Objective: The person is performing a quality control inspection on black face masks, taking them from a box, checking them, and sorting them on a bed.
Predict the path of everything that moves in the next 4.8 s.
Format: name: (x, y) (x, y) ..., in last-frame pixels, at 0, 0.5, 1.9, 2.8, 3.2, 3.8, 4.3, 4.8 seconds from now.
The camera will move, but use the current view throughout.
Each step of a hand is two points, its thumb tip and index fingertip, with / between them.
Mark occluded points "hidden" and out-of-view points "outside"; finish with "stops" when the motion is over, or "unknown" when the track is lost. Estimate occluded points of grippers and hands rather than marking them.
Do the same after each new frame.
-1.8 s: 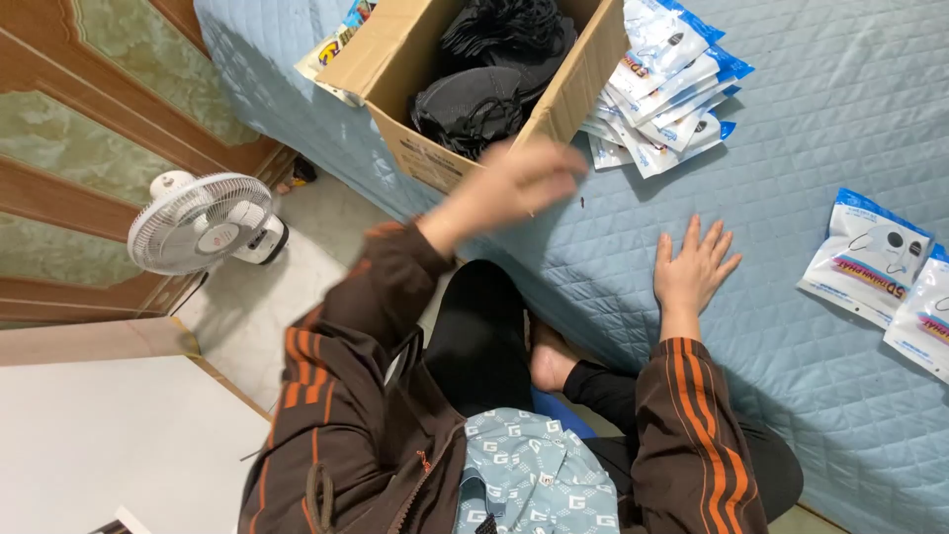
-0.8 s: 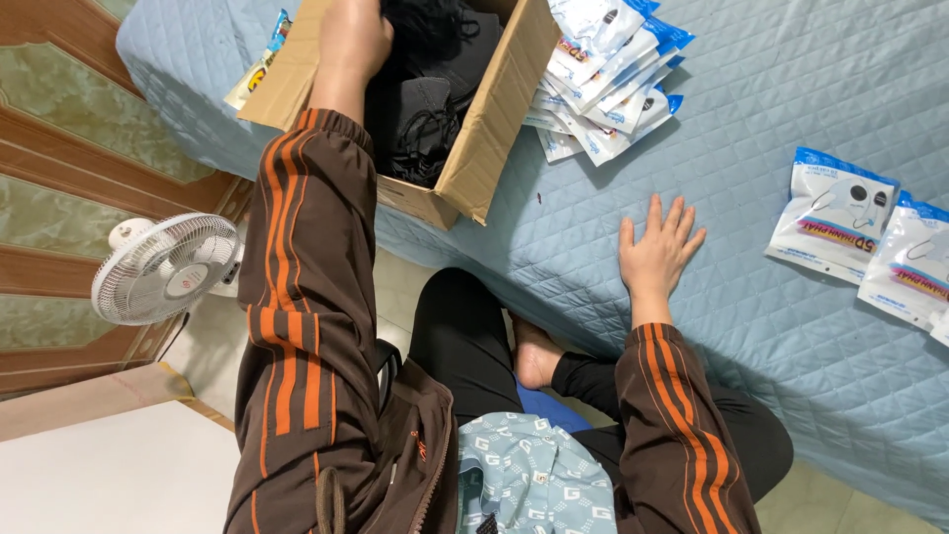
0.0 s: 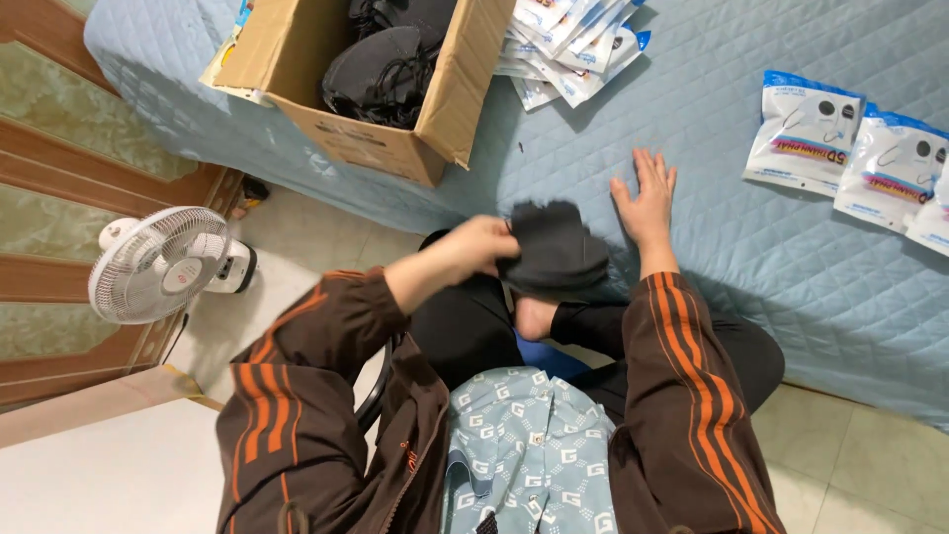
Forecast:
stack of black face masks: (555, 252) (557, 257) (631, 199) (667, 204) (675, 206) (674, 208) (670, 207) (678, 202)
black face mask: hidden hidden hidden hidden hidden hidden (647, 178) (572, 182)
left hand: (525, 247)/(524, 242) (528, 264)/(535, 253) (614, 229)/(619, 224) (621, 212)/(615, 184) (642, 211)/(629, 178) (634, 200)/(627, 195) (619, 162)/(620, 158) (546, 172)/(542, 158)
right hand: (610, 179)/(634, 148) (643, 216)/(623, 213) (649, 217)/(613, 211) (692, 204)/(660, 196) (692, 205)/(659, 198) (693, 206)/(661, 197) (682, 213)/(662, 198) (697, 210)/(679, 198)

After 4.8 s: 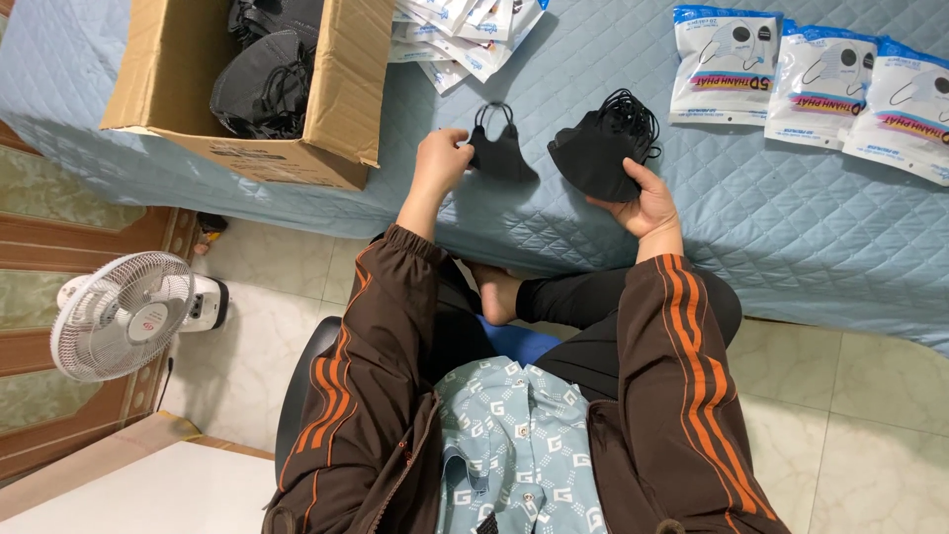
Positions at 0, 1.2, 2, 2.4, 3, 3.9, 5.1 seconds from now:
stack of black face masks: (602, 154) (625, 145) (617, 146) (615, 147) (607, 151) (606, 151) (617, 141)
black face mask: (501, 154) (533, 162) (549, 168) (549, 167) (546, 170) (546, 170) hidden
left hand: (471, 149)/(467, 135) (499, 154)/(505, 135) (547, 155)/(549, 119) (539, 153)/(542, 162) (561, 172)/(548, 124) (561, 156)/(553, 137) (505, 167)/(506, 150)
right hand: (628, 160)/(609, 150) (646, 159)/(630, 151) (641, 152)/(614, 141) (642, 156)/(617, 151) (632, 160)/(612, 150) (617, 171)/(612, 142) (632, 160)/(624, 144)

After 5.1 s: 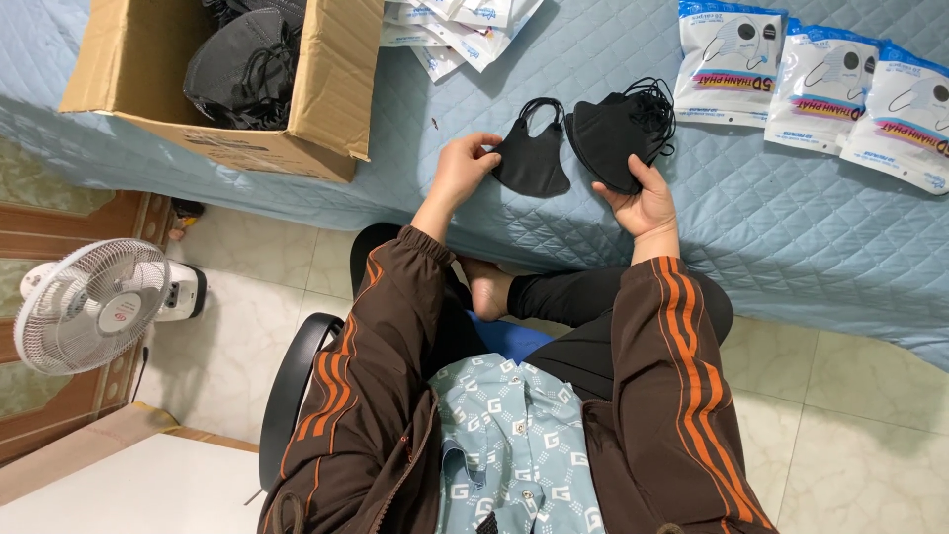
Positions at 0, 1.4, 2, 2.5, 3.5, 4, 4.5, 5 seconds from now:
stack of black face masks: (617, 138) (596, 156) (598, 156) (609, 154) (611, 144) stops
black face mask: (529, 160) (527, 154) (528, 136) (528, 136) hidden hidden hidden hidden
black face mask: hidden hidden hidden (564, 154) (533, 149) (542, 147) (538, 148) (547, 150)
left hand: (500, 161)/(502, 142) (514, 189)/(494, 127) (557, 170)/(548, 146) (516, 151)/(520, 144) (495, 150)/(498, 138) (532, 168)/(536, 160) (526, 99)/(539, 80) (554, 152)/(568, 118)
right hand: (631, 158)/(624, 141) (616, 172)/(601, 149) (611, 176)/(600, 152) (611, 174)/(602, 150) (625, 166)/(620, 149) (626, 166)/(619, 147) (623, 164)/(613, 149) (623, 163)/(611, 146)

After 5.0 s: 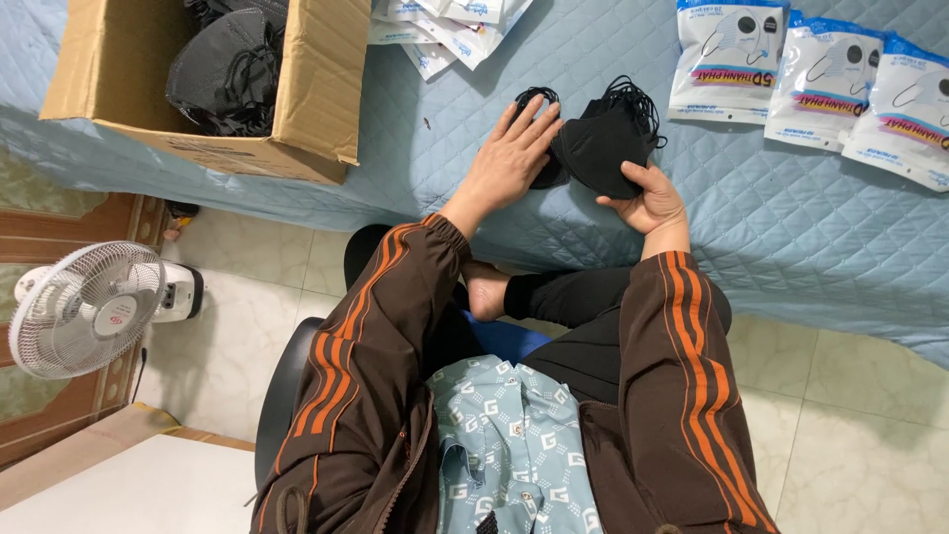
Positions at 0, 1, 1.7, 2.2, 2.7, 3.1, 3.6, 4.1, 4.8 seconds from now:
stack of black face masks: (605, 144) (610, 143) (610, 141) (617, 142) (600, 151) (586, 165) (581, 172) (621, 145) (620, 146)
black face mask: (540, 157) (515, 169) (515, 169) (515, 169) (515, 169) (515, 169) (515, 169) (515, 169) hidden
black face mask: hidden hidden hidden hidden hidden hidden hidden (518, 111) (530, 161)
left hand: (550, 154)/(563, 119) (526, 190)/(511, 132) (529, 189)/(506, 133) (525, 187)/(496, 128) (567, 167)/(549, 120) (565, 175)/(543, 137) (550, 171)/(541, 151) (485, 114)/(481, 95) (514, 163)/(495, 132)
right hand: (621, 164)/(608, 146) (622, 165)/(612, 134) (633, 163)/(617, 142) (625, 172)/(622, 148) (609, 178)/(608, 148) (595, 190)/(592, 166) (603, 195)/(595, 172) (635, 171)/(630, 150) (633, 172)/(636, 142)

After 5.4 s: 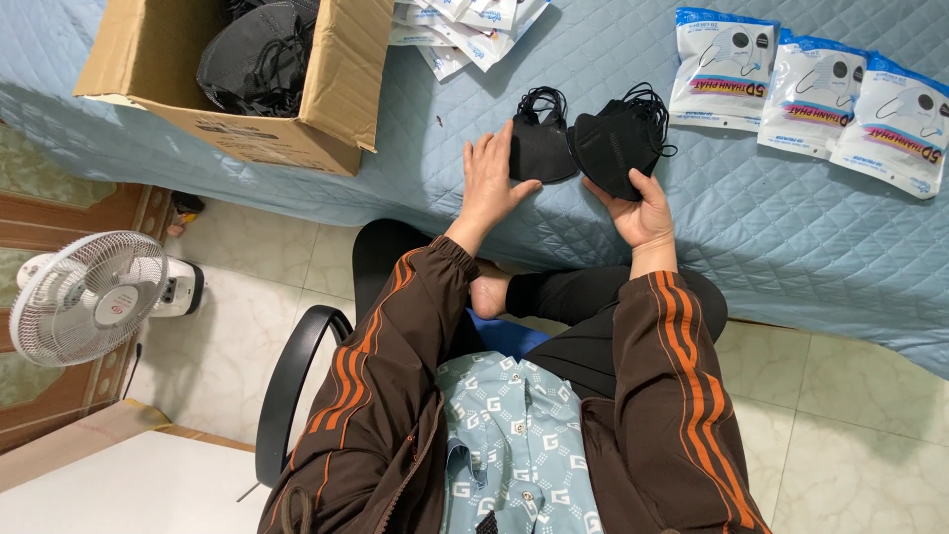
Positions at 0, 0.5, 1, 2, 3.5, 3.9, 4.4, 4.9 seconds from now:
stack of black face masks: (617, 144) (612, 149) (605, 153) (621, 145) (615, 117) (607, 118) (601, 119) (599, 119)
black face mask: hidden hidden hidden (545, 150) (535, 146) (534, 128) (535, 139) (535, 139)
left hand: (538, 183)/(509, 119) (567, 162)/(544, 107) (566, 161)/(561, 140) (507, 151)/(508, 139) (540, 174)/(513, 115) (558, 169)/(573, 142) (559, 132)/(556, 93) (541, 110)/(549, 82)
right hand: (629, 170)/(632, 142) (615, 176)/(618, 149) (610, 180)/(615, 152) (631, 174)/(632, 149) (624, 140)/(628, 118) (621, 141)/(622, 117) (613, 144)/(615, 114) (611, 143)/(607, 123)

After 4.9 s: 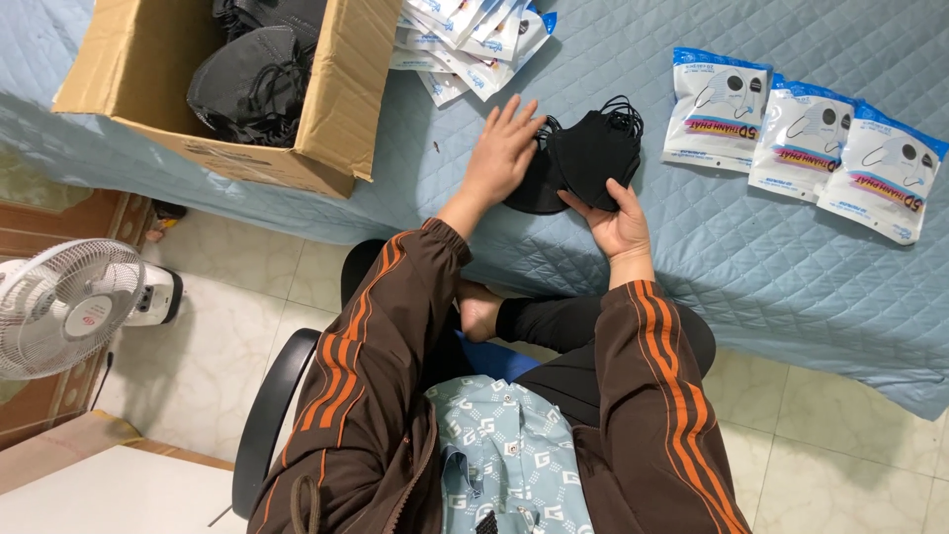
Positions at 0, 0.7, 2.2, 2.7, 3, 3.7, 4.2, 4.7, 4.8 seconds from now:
stack of black face masks: (596, 156) (600, 159) (602, 183) (606, 184) (614, 177) stops
black face mask: hidden hidden hidden (576, 180) (558, 166) (534, 179) (534, 180) (538, 186) (539, 187)
left hand: (538, 143)/(548, 115) (551, 187)/(543, 139) (563, 198)/(554, 169) (552, 195)/(547, 191) (523, 172)/(522, 162) (503, 187)/(503, 164) (504, 184)/(502, 153) (515, 202)/(506, 169) (518, 203)/(508, 170)
right hand: (607, 180)/(603, 160) (612, 185)/(612, 156) (607, 207)/(614, 183) (608, 205)/(617, 185) (614, 202)/(622, 187) (632, 195)/(635, 177) (627, 196)/(631, 172) stops

